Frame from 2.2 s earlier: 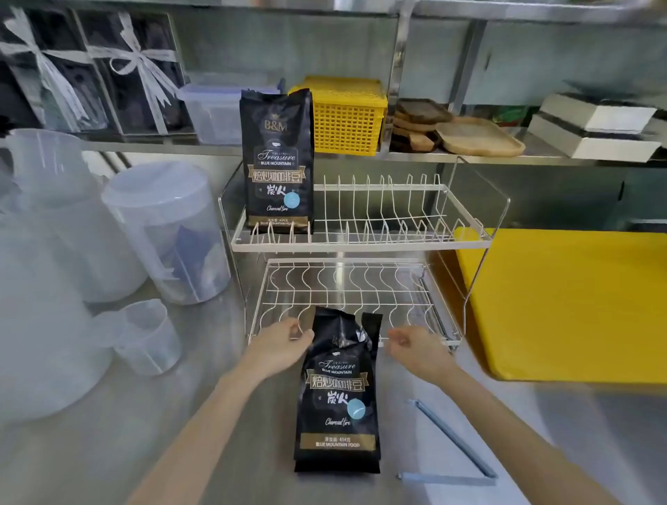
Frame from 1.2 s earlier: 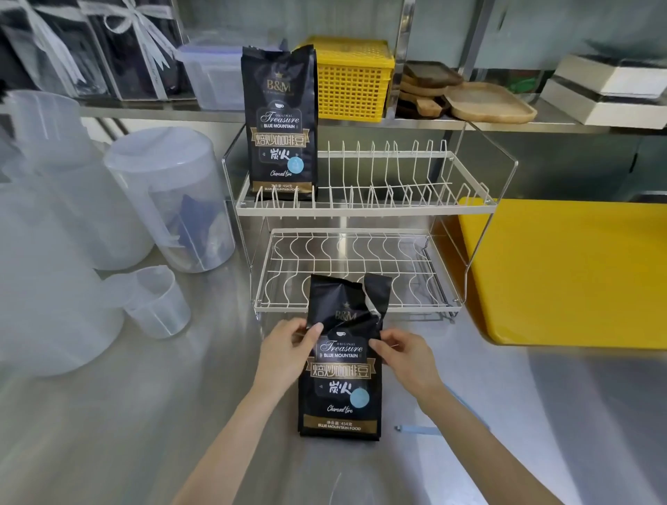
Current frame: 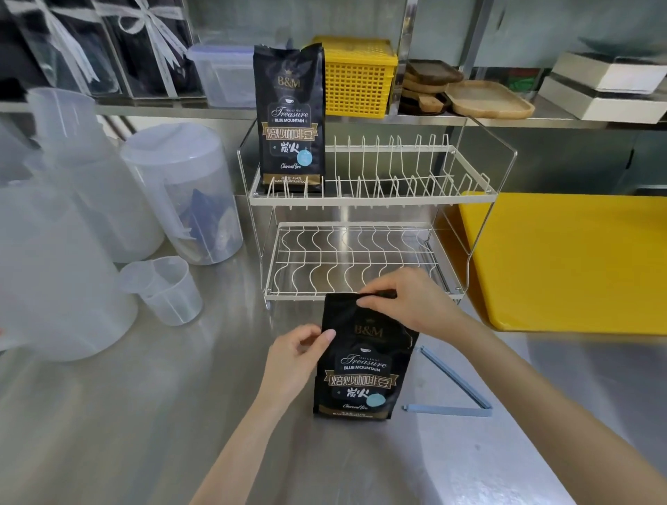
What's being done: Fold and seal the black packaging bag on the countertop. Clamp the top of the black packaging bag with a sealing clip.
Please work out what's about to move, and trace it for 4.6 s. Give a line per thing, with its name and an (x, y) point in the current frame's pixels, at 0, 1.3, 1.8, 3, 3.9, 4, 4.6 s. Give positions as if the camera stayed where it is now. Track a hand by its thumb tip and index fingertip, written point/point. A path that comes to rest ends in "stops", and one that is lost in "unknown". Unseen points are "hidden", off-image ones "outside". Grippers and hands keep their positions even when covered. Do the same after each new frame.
black coffee bean bag: (362, 359) (356, 351) (354, 354) (355, 381) stops
light blue sealing clip: (453, 396) (453, 396) (453, 396) (453, 396) (453, 396) (453, 396) (444, 386)
left hand: (332, 330)/(333, 344) (331, 333)/(335, 327) (322, 337)/(324, 341) (330, 353)/(331, 344) (326, 355)/(324, 358) (327, 355)/(325, 357) (328, 354)/(327, 354)
right hand: (355, 296)/(349, 294) (391, 340)/(385, 339) (390, 343)/(384, 346) (397, 347)/(395, 338) (419, 370)/(414, 346) (439, 388)/(434, 363) (459, 409)/(452, 399)

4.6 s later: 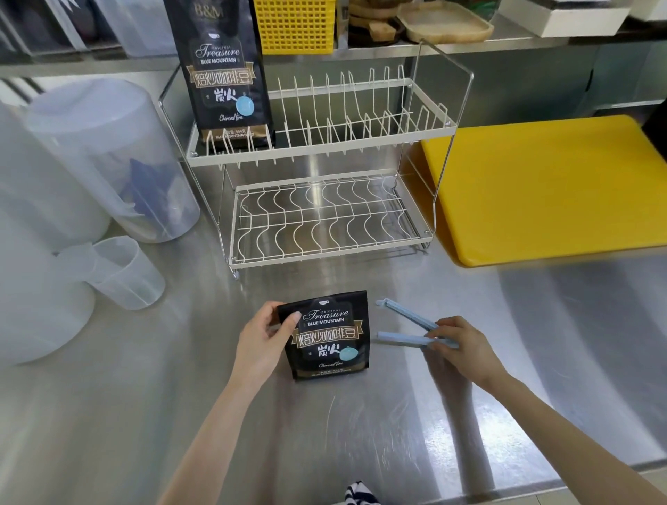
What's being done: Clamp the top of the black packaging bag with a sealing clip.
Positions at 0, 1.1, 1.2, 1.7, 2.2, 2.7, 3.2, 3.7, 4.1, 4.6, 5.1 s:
black coffee bean bag: (326, 335) (326, 339) (325, 340) (322, 336) (322, 339) (319, 345) (319, 347) (322, 345) (325, 340) (326, 334) (325, 332)
light blue sealing clip: (415, 327) (291, 309) (275, 304) (233, 301) (254, 312) (252, 323) (251, 325) (263, 326) (279, 320) (293, 310) (295, 310)
left hand: (298, 313)/(296, 314) (300, 333)/(296, 309) (299, 333)/(296, 312) (297, 329)/(295, 314) (281, 319)/(275, 312) (281, 325)/(275, 322) (278, 324)/(274, 327) (281, 325)/(278, 322) (282, 317)/(277, 317) (283, 307)/(279, 307) (296, 339)/(294, 352)
right hand: (433, 345)/(427, 338) (354, 305)/(351, 282) (346, 304)/(343, 282) (333, 304)/(331, 282) (332, 307)/(325, 287) (296, 319)/(291, 299) (296, 318)/(291, 304) (303, 320)/(297, 295) (358, 323)/(360, 298) (364, 323)/(360, 325) (363, 334)/(359, 328)

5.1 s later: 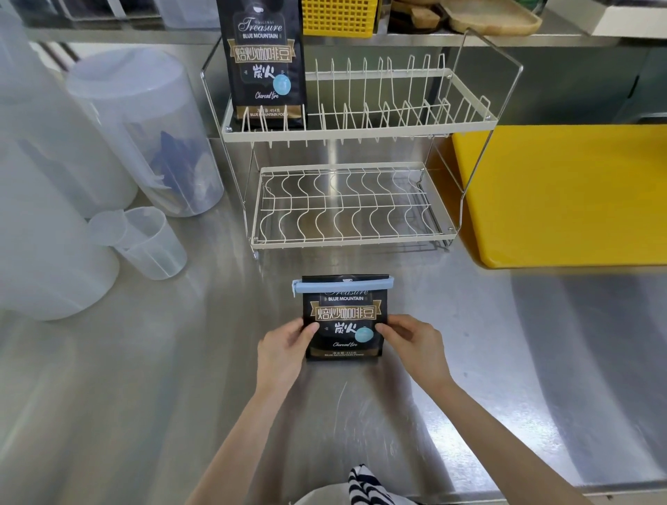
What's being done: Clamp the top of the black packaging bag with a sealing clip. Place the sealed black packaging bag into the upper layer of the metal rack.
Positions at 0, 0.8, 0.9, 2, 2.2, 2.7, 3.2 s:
black coffee bean bag: (344, 319) (353, 233) (355, 207) (359, 20) (354, 37) (343, 67) (343, 68)
light blue sealing clip: (343, 285) (350, 192) (352, 164) outside outside (342, 23) (343, 24)
left hand: (315, 322)/(312, 335) (314, 237)/(314, 226) (316, 216)/(313, 205) (316, 12)/(308, 6) (318, 29)/(306, 24) (315, 58)/(307, 59) (314, 60)/(305, 61)
right hand: (381, 324)/(377, 318) (399, 234)/(395, 218) (404, 213)/(401, 197) (410, 13)/(408, 2) (398, 29)/(396, 21) (380, 62)/(379, 57) (378, 66)/(376, 62)

